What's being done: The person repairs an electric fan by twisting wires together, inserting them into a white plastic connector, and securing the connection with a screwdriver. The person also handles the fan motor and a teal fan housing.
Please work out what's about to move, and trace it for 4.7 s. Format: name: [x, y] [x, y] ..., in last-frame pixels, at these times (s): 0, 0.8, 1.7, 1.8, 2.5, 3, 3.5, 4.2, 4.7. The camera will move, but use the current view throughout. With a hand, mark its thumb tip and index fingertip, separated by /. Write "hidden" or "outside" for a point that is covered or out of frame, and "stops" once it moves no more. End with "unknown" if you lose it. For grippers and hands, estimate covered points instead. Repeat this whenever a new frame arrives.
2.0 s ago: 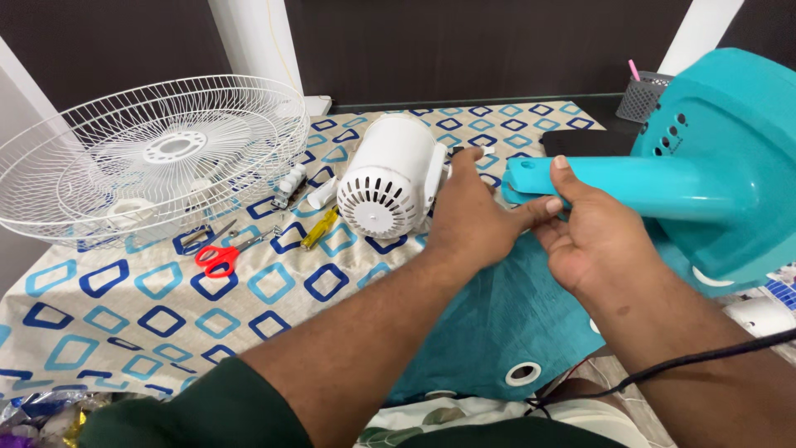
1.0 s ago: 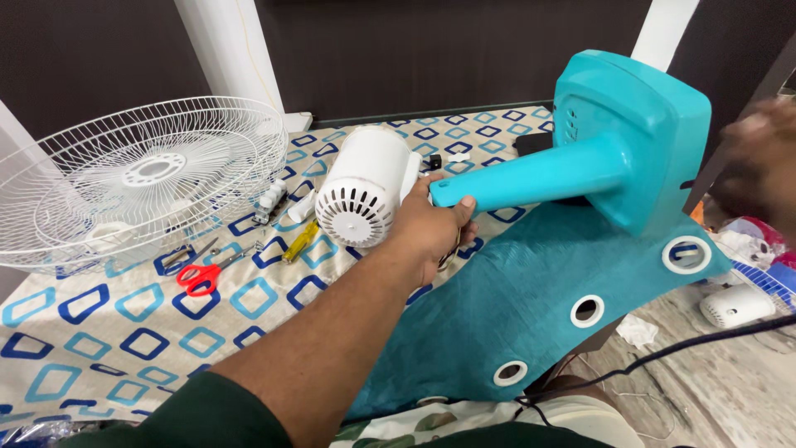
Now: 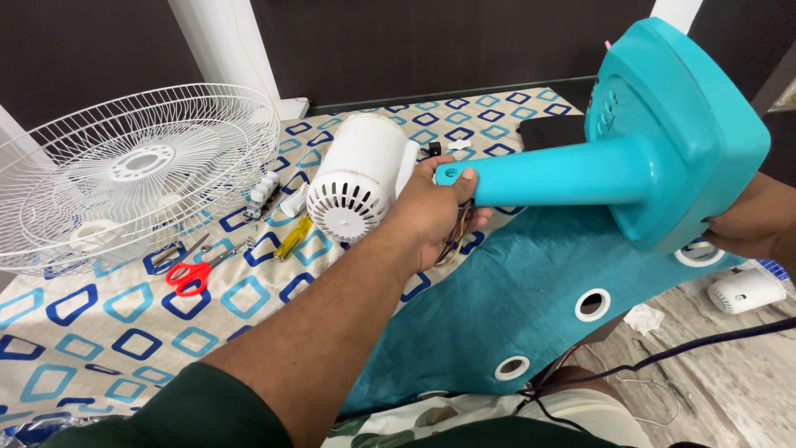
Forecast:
teal fan base with neck: [634, 162] [645, 167] [652, 165] [651, 165] [639, 163] [642, 167] [650, 167] [657, 173] [669, 174]
left hand: [471, 171]/[452, 158] [480, 162]/[459, 149] [462, 160]/[457, 149] [463, 162]/[457, 151] [461, 184]/[459, 170] [464, 192]/[458, 170] [453, 237]/[456, 238] [467, 210]/[471, 215] [448, 204]/[458, 211]
right hand: [662, 198]/[649, 188] [704, 192]/[692, 211] [700, 191]/[698, 202] [701, 192]/[700, 202] unknown

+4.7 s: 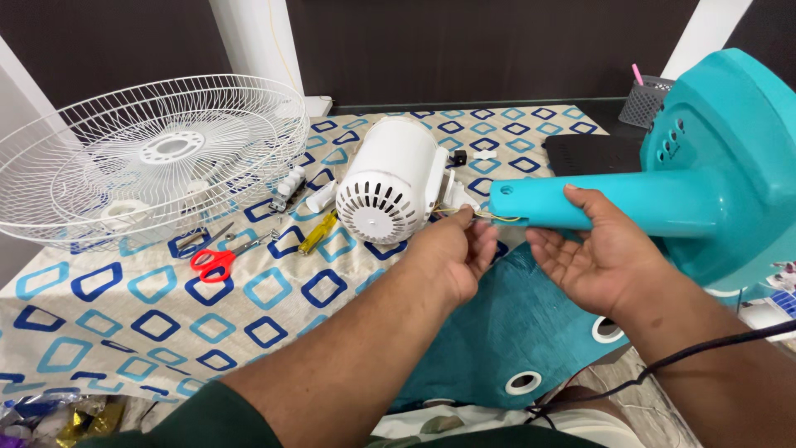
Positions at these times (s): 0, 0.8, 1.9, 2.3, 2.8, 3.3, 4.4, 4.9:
teal fan base with neck: [696, 194] [675, 193] [669, 184] [678, 183] [684, 192] [679, 186] [672, 180] [661, 166]
white fan motor: [388, 179] [388, 179] [388, 179] [388, 179] [382, 192] [375, 195] [382, 194] [382, 192]
left hand: [467, 208]/[477, 216] [458, 202]/[462, 209] [470, 207]/[481, 215] [499, 152]/[481, 134] [436, 166]/[416, 129] [426, 159]/[442, 157] [444, 147]/[424, 141] [447, 143]/[427, 146]
right hand: [570, 187]/[545, 211] [545, 186]/[525, 209] [545, 186]/[528, 204] [548, 185]/[534, 202] [565, 185]/[547, 204] [558, 180]/[539, 203] [545, 175]/[524, 194] [540, 164]/[516, 188]

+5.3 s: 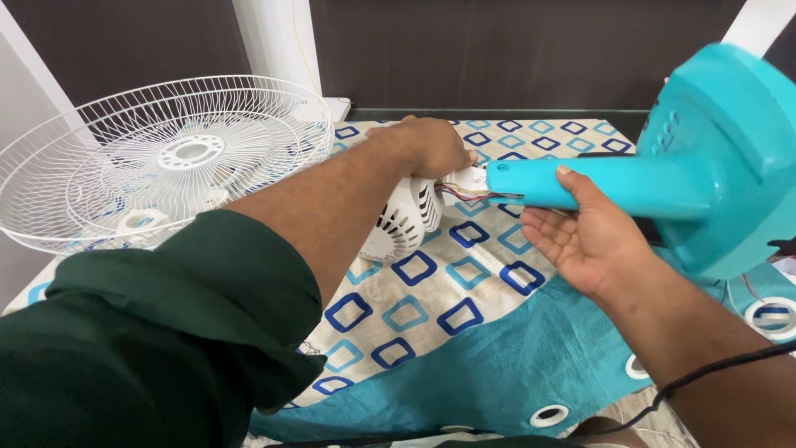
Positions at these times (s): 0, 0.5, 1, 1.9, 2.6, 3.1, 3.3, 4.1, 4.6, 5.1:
teal fan base with neck: [690, 182] [683, 180] [683, 183] [692, 179] [676, 164] [670, 175] [670, 177] [659, 182] [471, 201] [471, 201]
left hand: [476, 158]/[453, 159] [470, 187]/[471, 159] [464, 202]/[468, 158] [473, 203]/[479, 158] [461, 207]/[483, 161] [468, 217]/[489, 173] [471, 220]/[491, 173] [454, 142]/[460, 117] [340, 250]/[339, 234] [184, 284]/[174, 272]
right hand: [565, 173]/[542, 196] [560, 164]/[540, 188] [560, 165]/[540, 191] [565, 166]/[551, 176] [545, 169]/[536, 174] [542, 178]/[529, 184] [542, 182]/[527, 189] [509, 195]/[484, 220] [439, 274]/[428, 290] [281, 307]/[280, 290]

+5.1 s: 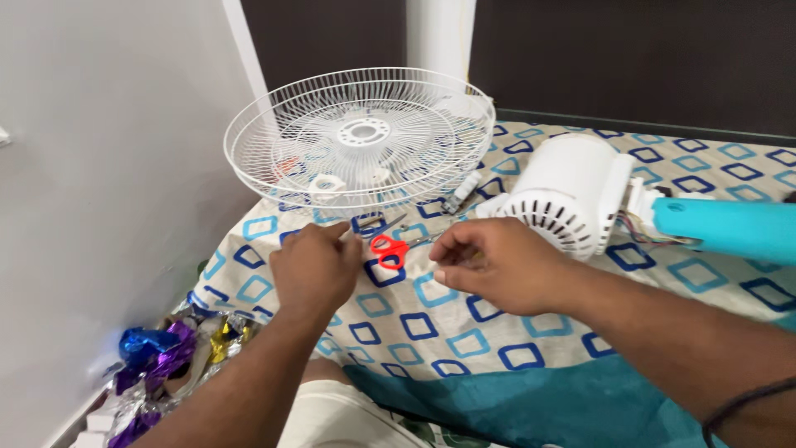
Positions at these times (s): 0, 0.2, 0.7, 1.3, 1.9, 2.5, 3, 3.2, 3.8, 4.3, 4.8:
long metal bolt: hidden hidden [368, 219] [369, 226] [415, 207] [707, 226] [764, 177] [737, 162] [703, 178] [699, 197] [690, 207]
small metal nut: hidden hidden hidden hidden [462, 231] [737, 232] outside [793, 170] hidden hidden hidden
left hand: [356, 239]/[347, 228] [359, 230]/[352, 230] [365, 231]/[360, 232] [369, 232]/[363, 234] [405, 214]/[405, 211] [675, 233]/[677, 248] [683, 248]/[693, 250] [678, 240]/[690, 230] [673, 243]/[685, 229] [676, 244]/[688, 232] [666, 251]/[681, 240]
right hand: [444, 279]/[439, 264] [422, 254]/[412, 229] [417, 237]/[411, 235] [416, 234]/[419, 235] [473, 218]/[458, 233] [695, 215]/[676, 218] [743, 176]/[767, 160] [728, 167]/[743, 153] [696, 194]/[700, 183] [689, 205]/[688, 193] [708, 220]/[698, 212]

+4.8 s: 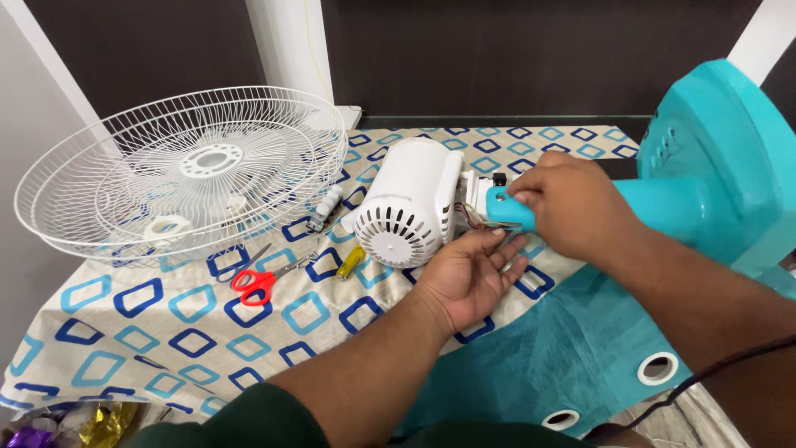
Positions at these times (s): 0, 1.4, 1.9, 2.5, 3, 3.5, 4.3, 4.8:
yellow screwdriver: [352, 260] [352, 260] [352, 260] [352, 260] [359, 259] [332, 267] [447, 288] [590, 226]
left hand: [495, 233]/[506, 221] [504, 263]/[517, 274] [402, 253]/[412, 260] [356, 271]/[351, 268] [359, 285]/[354, 284] [325, 293]/[320, 293] [432, 316]/[429, 320] [493, 244]/[500, 244]
right hand: [518, 201]/[511, 194] [514, 266]/[501, 260] [516, 237]/[507, 172] [529, 231]/[512, 174] [524, 242]/[524, 169] [517, 238]/[520, 212] [477, 308]/[459, 274] [603, 256]/[608, 228]

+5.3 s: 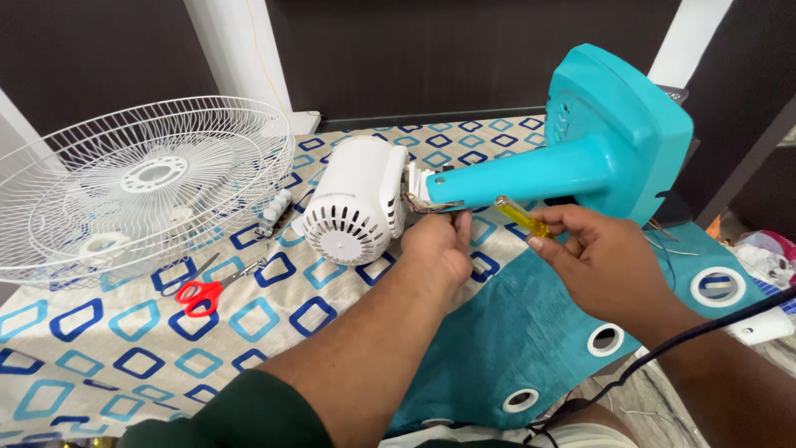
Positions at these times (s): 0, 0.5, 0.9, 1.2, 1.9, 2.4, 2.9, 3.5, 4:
yellow screwdriver: [525, 219] [521, 119] [461, 92] [452, 106] [437, 102] [432, 109] [444, 116] [436, 116] [442, 122]
left hand: [447, 211]/[446, 204] [451, 216]/[461, 204] [453, 216]/[465, 203] [453, 215]/[465, 204] [447, 205]/[460, 197] stops
right hand: [531, 243]/[536, 221] [507, 155]/[505, 142] [453, 130]/[474, 45] [446, 143]/[459, 66] [435, 119]/[439, 56] [430, 110]/[436, 72] [433, 100]/[446, 81] [435, 91]/[433, 73] [437, 92]/[442, 83]

